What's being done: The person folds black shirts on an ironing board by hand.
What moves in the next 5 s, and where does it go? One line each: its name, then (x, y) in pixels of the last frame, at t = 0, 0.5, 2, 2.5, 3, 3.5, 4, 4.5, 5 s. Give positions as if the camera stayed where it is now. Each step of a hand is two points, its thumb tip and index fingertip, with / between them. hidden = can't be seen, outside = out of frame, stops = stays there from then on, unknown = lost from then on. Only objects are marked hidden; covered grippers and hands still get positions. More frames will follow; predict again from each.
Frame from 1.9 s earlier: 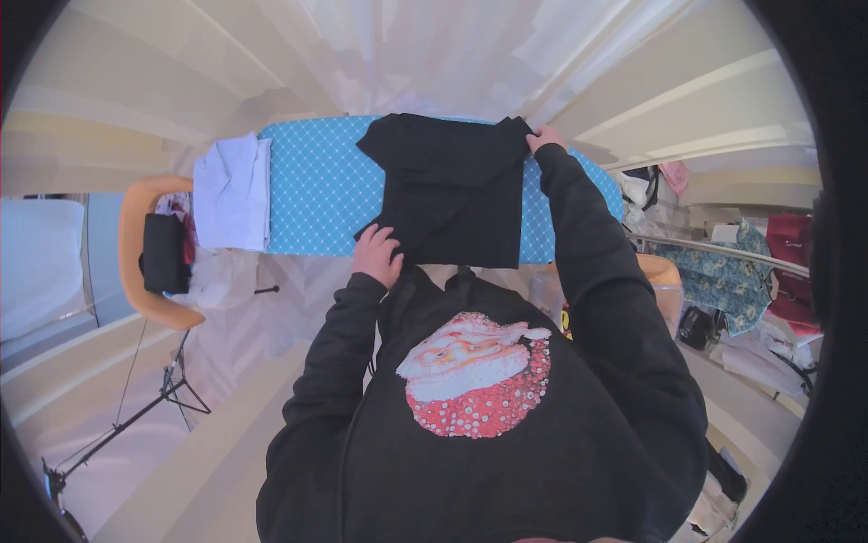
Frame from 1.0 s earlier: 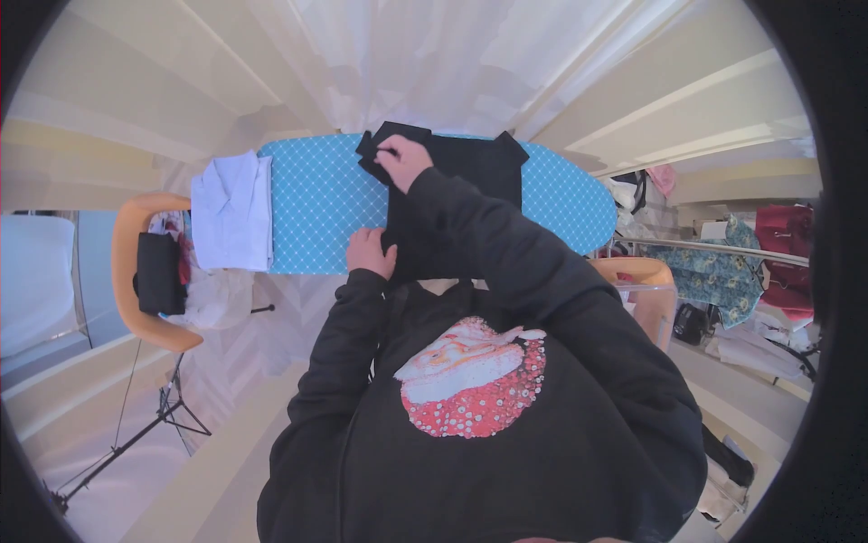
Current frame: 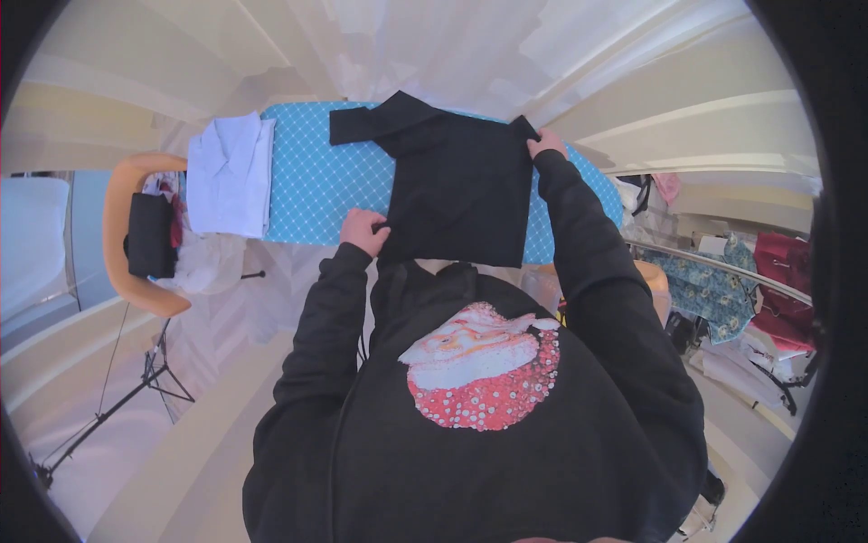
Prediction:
left hand: (387, 225)/(382, 222) (375, 226)/(374, 227) (453, 209)/(453, 184) (444, 192)/(438, 180) (348, 134)/(351, 122) (328, 53)/(337, 45) (470, 233)/(464, 236) (487, 266)/(461, 263) (385, 151)/(379, 145)
right hand: (529, 141)/(537, 136) (534, 96)/(532, 101) (470, 149)/(469, 145) (475, 172)/(475, 166) (453, 182)/(453, 170) (454, 181)/(453, 170) (454, 149)/(444, 174) (447, 189)/(453, 195) (462, 237)/(455, 228)

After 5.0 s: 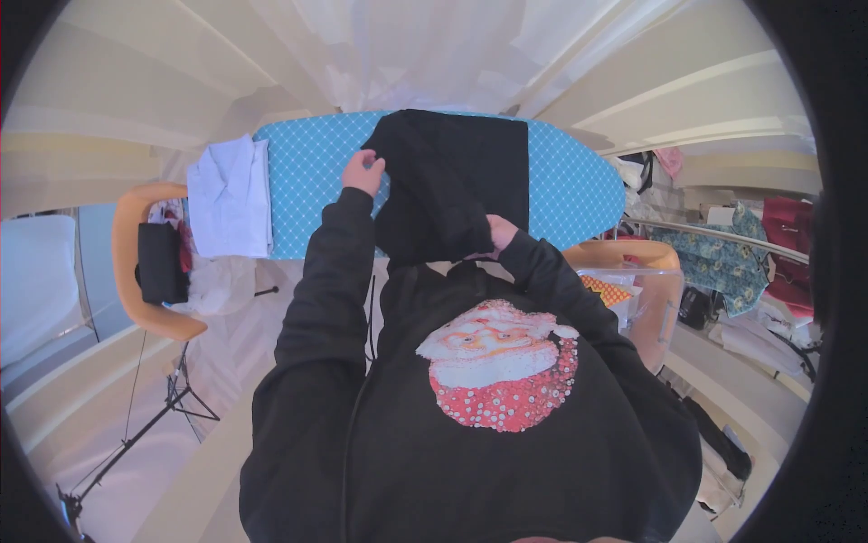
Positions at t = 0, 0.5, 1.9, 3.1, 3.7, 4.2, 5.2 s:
left hand: (379, 160)/(373, 154) (431, 207)/(435, 193) (461, 255)/(475, 230) (476, 237)/(464, 203) (465, 231)/(450, 205) (461, 227)/(446, 205) (424, 119)/(423, 110)
right hand: (464, 237)/(456, 229) (495, 224)/(491, 221) (521, 257)/(518, 252) (470, 187)/(477, 186) (482, 203)/(488, 200) (476, 217)/(481, 214) (407, 268)/(404, 233)

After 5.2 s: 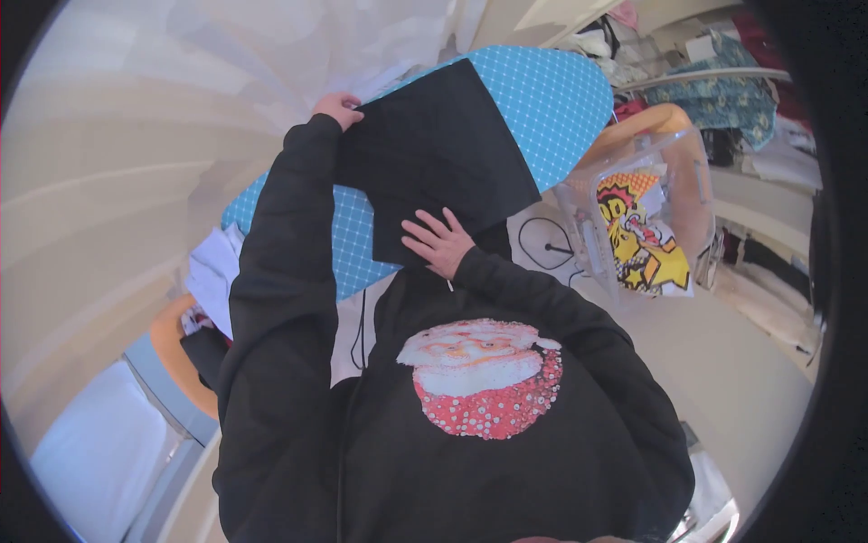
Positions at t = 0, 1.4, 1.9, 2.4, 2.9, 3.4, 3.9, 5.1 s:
black long-sleeved top with white text and rose: (427, 163) (403, 176) (418, 159) (415, 157) (415, 157) (416, 158) (401, 180) (387, 199)
left hand: (362, 115)/(357, 105) (302, 163)/(312, 156) (351, 126)/(340, 131) (349, 118)/(339, 130) (340, 120)/(338, 111) (349, 138)/(337, 140) (325, 202)/(320, 197) (366, 220)/(339, 193)
right hand: (428, 266)/(405, 238) (467, 233)/(456, 217) (483, 184)/(481, 184) (488, 175)/(489, 180) (493, 172)/(500, 172) (475, 197)/(483, 194) (481, 175)/(487, 171) (431, 198)/(433, 164)

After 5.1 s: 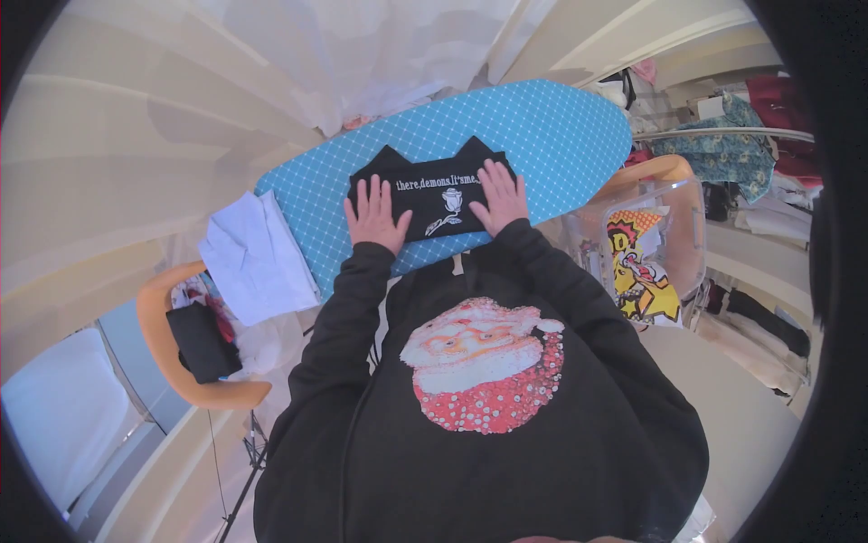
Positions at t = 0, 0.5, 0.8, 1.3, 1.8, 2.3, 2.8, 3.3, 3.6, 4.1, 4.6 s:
black long-sleeved top with white text and rose: (434, 194) (439, 194) (443, 199) (355, 251) (248, 270) (248, 266) stops
left hand: (412, 210)/(390, 181) (378, 190)/(357, 182) (383, 206)/(361, 192) (314, 306)/(298, 303) (217, 316)/(214, 310) (257, 327)/(256, 318) (253, 321)/(258, 315) (270, 309)/(281, 303) (262, 305)/(287, 301) (282, 315)/(300, 312) (254, 349)/(254, 354)
right hand: (474, 201)/(480, 171) (500, 184)/(514, 176) (497, 182)/(501, 172) (386, 188)/(393, 174) (264, 220)/(269, 211) (216, 212)/(217, 204) (209, 212)/(210, 202) (237, 257)/(226, 234) (237, 266)/(229, 243) (251, 284)/(242, 262) (352, 194)/(350, 180)

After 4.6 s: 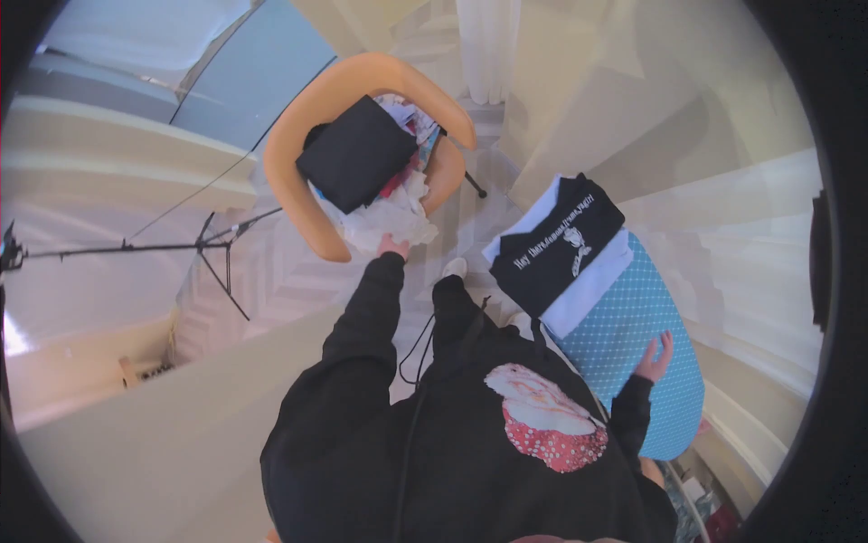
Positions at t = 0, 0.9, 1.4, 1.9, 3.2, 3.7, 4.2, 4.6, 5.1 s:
black wide-leg trousers: (357, 153) (365, 148) (304, 177) (514, 376) (662, 404) (661, 412) (654, 408) (647, 400) (652, 413)
left hand: (406, 239)/(392, 237) (354, 140)/(351, 135) (228, 190)/(231, 182) (353, 451)/(361, 349) (659, 385)/(661, 364) (668, 410)/(673, 400) (628, 374)/(611, 358) (602, 375)/(588, 356) (601, 339)/(573, 315)
right hand: (655, 341)/(662, 335) (506, 405)/(508, 410) (525, 393)/(525, 395) (538, 422)/(528, 412) (654, 458)/(648, 461) (660, 459)/(649, 461) (670, 458)/(663, 462) (667, 461)/(662, 469) (688, 482)/(687, 478)

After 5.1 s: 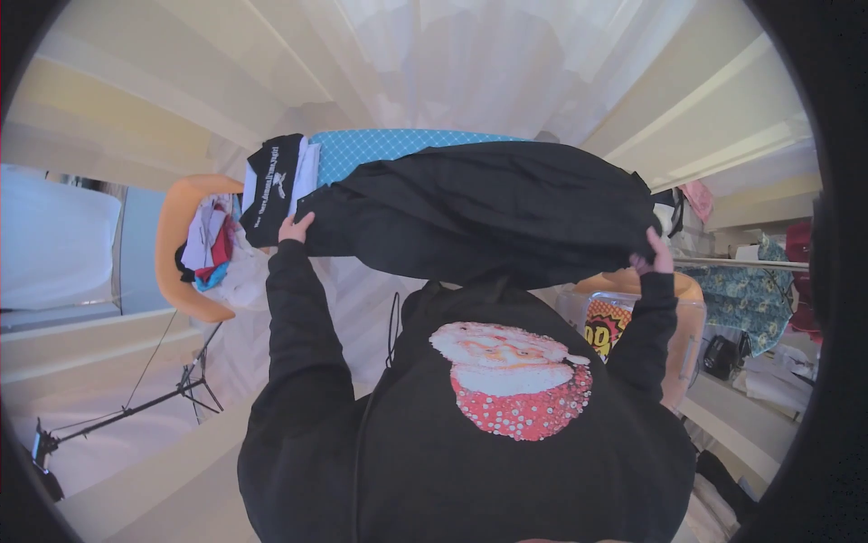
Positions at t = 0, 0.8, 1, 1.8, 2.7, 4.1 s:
black wide-leg trousers: (477, 213) (473, 191) (470, 196) (472, 197) (495, 188) (483, 188)
left hand: (311, 210)/(296, 217) (303, 209)/(299, 204) (301, 214)/(294, 205) (300, 190)/(283, 187) (281, 219)/(284, 222) (361, 217)/(368, 195)
right hand: (645, 226)/(643, 226) (571, 160)/(573, 133) (520, 263)/(524, 220) (612, 233)/(605, 215) (695, 220)/(689, 226) (495, 228)/(487, 228)

